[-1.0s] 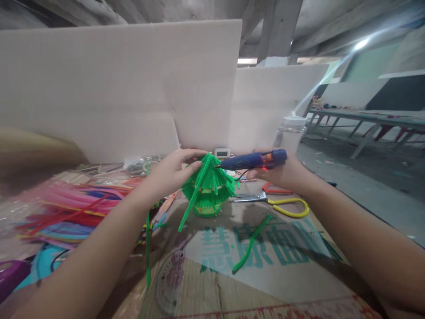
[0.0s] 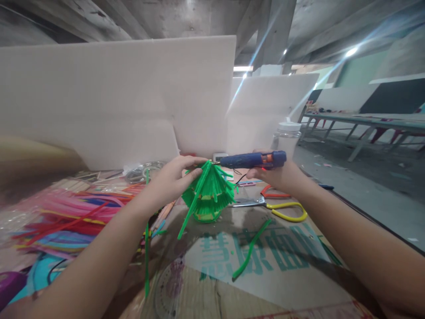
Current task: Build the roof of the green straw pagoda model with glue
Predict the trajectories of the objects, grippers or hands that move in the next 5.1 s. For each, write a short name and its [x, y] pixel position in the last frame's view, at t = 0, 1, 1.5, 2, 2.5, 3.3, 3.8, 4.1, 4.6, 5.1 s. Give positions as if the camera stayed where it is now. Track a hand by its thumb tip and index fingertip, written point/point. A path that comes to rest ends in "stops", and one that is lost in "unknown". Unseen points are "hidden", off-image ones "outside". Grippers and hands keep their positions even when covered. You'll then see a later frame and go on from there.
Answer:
dark blue glue gun: [254, 160] [256, 162] [253, 161] [258, 160] [255, 161] [250, 165] [236, 169] [241, 171] stops
green pipe cleaner strip: [251, 249] [251, 249] [251, 249] [251, 249] [251, 249] [251, 249] [251, 249] [251, 249] [257, 250] [243, 172]
left hand: [204, 169]/[210, 163] [205, 169]/[210, 164] [205, 169]/[210, 164] [204, 168]/[208, 163] [203, 168]/[207, 163] [200, 166]/[204, 160] [198, 171]/[203, 162] [188, 164]/[190, 158] [251, 277]/[239, 260] [223, 207]/[219, 209]
right hand: [240, 173]/[251, 172] [243, 175]/[249, 175] [240, 173]/[249, 171] [244, 171]/[243, 168] [241, 173]/[242, 171] [246, 172]/[245, 168] [233, 177]/[235, 172] [246, 169]/[251, 162] [251, 171]/[251, 174] [268, 186]/[260, 193]

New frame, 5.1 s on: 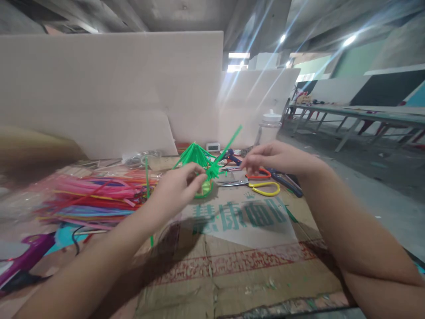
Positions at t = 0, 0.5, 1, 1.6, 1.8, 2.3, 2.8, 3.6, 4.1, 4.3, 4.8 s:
green pipe cleaner strip: [224, 153] [228, 162] [243, 184] [220, 163] [217, 168] [226, 168] [212, 189] [212, 182] [206, 178] [206, 178] [204, 184]
left hand: [208, 179]/[206, 182] [228, 191]/[223, 197] [236, 208]/[231, 215] [220, 185]/[217, 190] [224, 189]/[222, 196] [234, 202]/[229, 211] [204, 170]/[202, 177] [176, 131]/[182, 128] [194, 141]/[197, 142] [195, 143]/[197, 145] [200, 145]/[198, 149]
right hand: [240, 162]/[236, 169] [220, 163]/[220, 171] [260, 122]/[254, 130] [218, 163]/[217, 168] [216, 170]/[212, 171] [222, 158]/[217, 164] [202, 184]/[209, 191] [208, 172]/[211, 182] [202, 169]/[203, 179] [200, 169]/[201, 178] [199, 171]/[200, 183]

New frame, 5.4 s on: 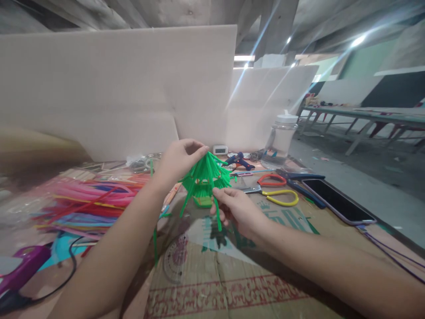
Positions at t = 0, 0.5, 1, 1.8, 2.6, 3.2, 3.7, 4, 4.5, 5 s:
green pipe cleaner strip: [214, 191] [216, 183] [216, 183] [216, 183] [214, 184] [214, 187] [210, 187] [210, 185] [212, 189] [214, 187]
left hand: [210, 148]/[206, 151] [200, 138]/[198, 133] [230, 174]/[228, 176] [198, 149]/[190, 167] [205, 152]/[200, 157] [211, 148]/[207, 151] [208, 148]/[208, 151] [202, 141]/[203, 142] [209, 154]/[207, 150] [208, 152]/[205, 147]
right hand: [210, 188]/[213, 204] [247, 192]/[232, 181] [243, 187]/[230, 185] [244, 177]/[254, 197] [228, 183]/[238, 199] [212, 185]/[220, 198] [208, 189]/[215, 200] [229, 167]/[238, 182] [212, 152]/[208, 150] [221, 157]/[224, 160]

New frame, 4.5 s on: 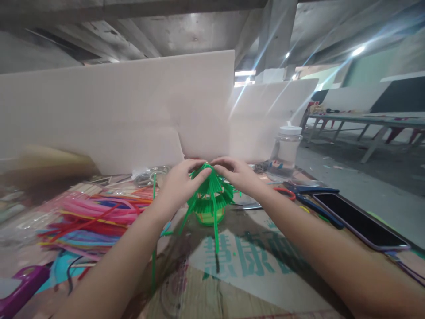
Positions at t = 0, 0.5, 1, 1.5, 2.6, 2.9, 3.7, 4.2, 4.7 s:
left hand: [210, 169]/[208, 164] [209, 167]/[206, 162] [203, 187]/[211, 179] [202, 177]/[210, 173] [208, 176]/[211, 166] [207, 175]/[211, 167] [207, 170]/[207, 165] stops
right hand: [214, 166]/[209, 165] [222, 172]/[225, 175] [218, 197]/[220, 208] [209, 216]/[214, 221] [210, 216]/[216, 221] [210, 217]/[216, 220] [207, 222]/[213, 226] [206, 224]/[215, 228] [222, 204]/[229, 213]

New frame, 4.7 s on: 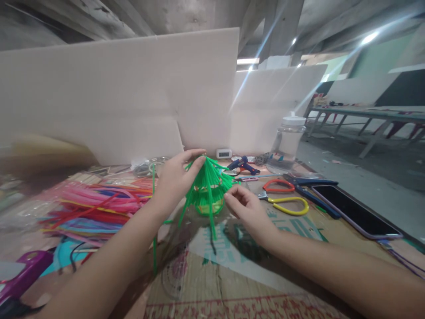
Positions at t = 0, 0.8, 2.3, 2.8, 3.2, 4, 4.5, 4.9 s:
green pipe cleaner strip: [211, 198] [210, 205] [220, 201] [219, 200] [221, 202] [214, 200] stops
left hand: [205, 158]/[206, 153] [226, 184]/[223, 185] [212, 158]/[211, 158] [213, 159]/[211, 159] [214, 160]/[212, 160] [211, 158]/[212, 158] [216, 170]/[217, 155] [216, 163]/[218, 157]
right hand: [222, 195]/[229, 204] [227, 201]/[215, 197] [217, 185]/[222, 198] [218, 186]/[223, 197] [215, 189]/[219, 197] [234, 172]/[234, 183] [219, 159]/[217, 155] [213, 168]/[212, 157]

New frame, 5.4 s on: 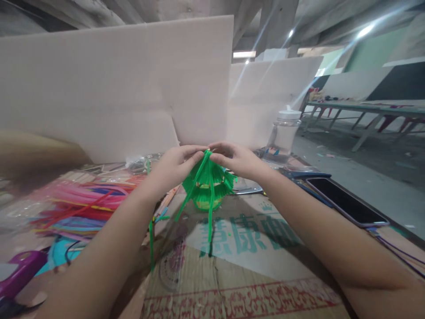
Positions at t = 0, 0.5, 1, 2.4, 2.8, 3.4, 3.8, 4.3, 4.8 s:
green pipe cleaner strip: [212, 194] [214, 194] [206, 191] [206, 189] [206, 190] [216, 186] [214, 180] [217, 166] [216, 165]
left hand: [207, 154]/[213, 149] [207, 161]/[212, 149] [205, 159]/[207, 147] [207, 160]/[207, 148] [208, 159]/[206, 149] [206, 157]/[200, 153] [206, 158]/[201, 153] [201, 152]/[205, 146] [197, 157]/[197, 152]
right hand: [208, 158]/[205, 152] [209, 157]/[205, 152] [209, 158]/[206, 152] [203, 169]/[203, 144] [208, 157]/[210, 146] [211, 187]/[217, 193] [218, 190]/[221, 198] [230, 172]/[238, 183] [237, 168]/[250, 175]

